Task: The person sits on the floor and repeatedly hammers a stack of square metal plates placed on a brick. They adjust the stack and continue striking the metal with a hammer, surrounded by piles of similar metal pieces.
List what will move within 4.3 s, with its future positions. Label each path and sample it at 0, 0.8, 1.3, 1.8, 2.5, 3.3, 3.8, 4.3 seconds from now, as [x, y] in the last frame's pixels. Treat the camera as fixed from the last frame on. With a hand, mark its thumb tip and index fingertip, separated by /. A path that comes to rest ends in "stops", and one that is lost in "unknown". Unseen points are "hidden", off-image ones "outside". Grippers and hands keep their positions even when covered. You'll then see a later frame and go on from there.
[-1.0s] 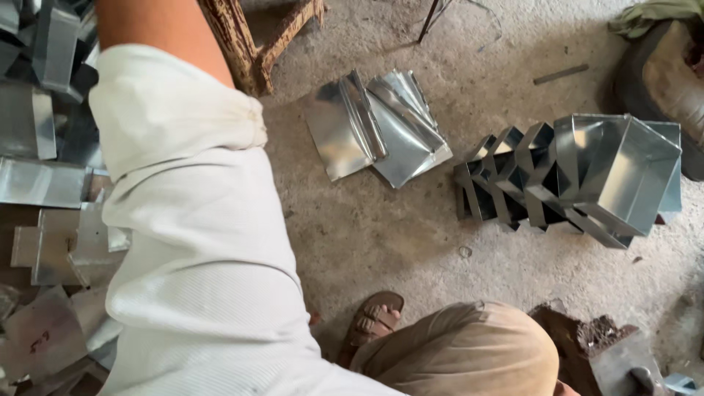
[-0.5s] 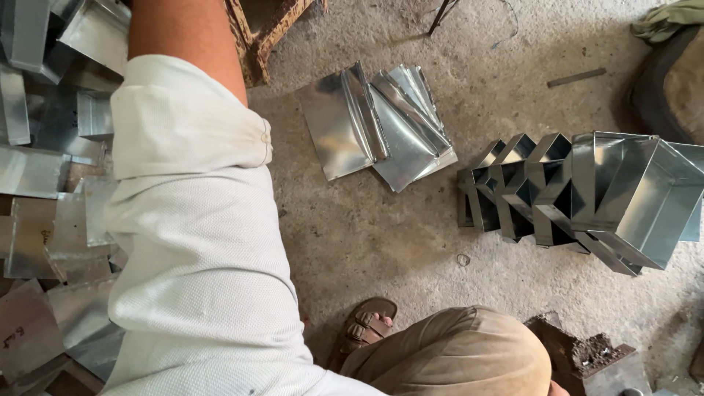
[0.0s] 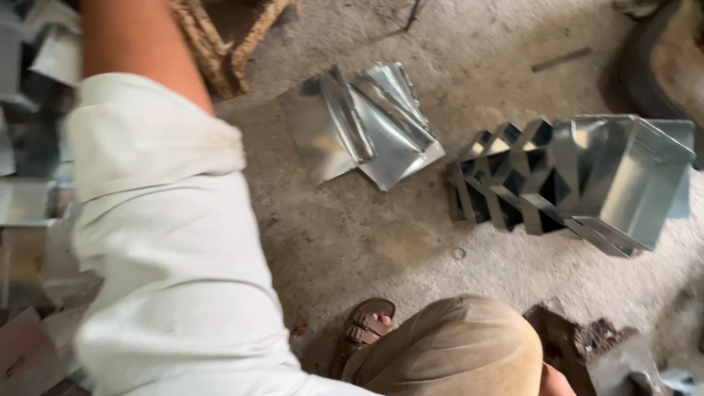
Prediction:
reddish-brown brick: [608, 354] [608, 354] [608, 354] [608, 354] outside [561, 374] [594, 292] [580, 242]
square grey metal plate: [627, 371] [627, 371] [627, 371] [627, 371] outside [575, 374] [606, 293] [589, 241]
ball-peen hammer: [642, 385] [642, 385] [642, 385] [642, 385] outside outside [615, 329] [602, 260]
left hand: outside [353, 277]/[352, 258] [412, 279]/[409, 267] outside outside [603, 353]/[568, 334] [635, 277]/[596, 267] [606, 218]/[572, 215]
right hand: [504, 363]/[503, 345] outside outside outside outside outside [664, 334]/[641, 329] [657, 268]/[633, 278]

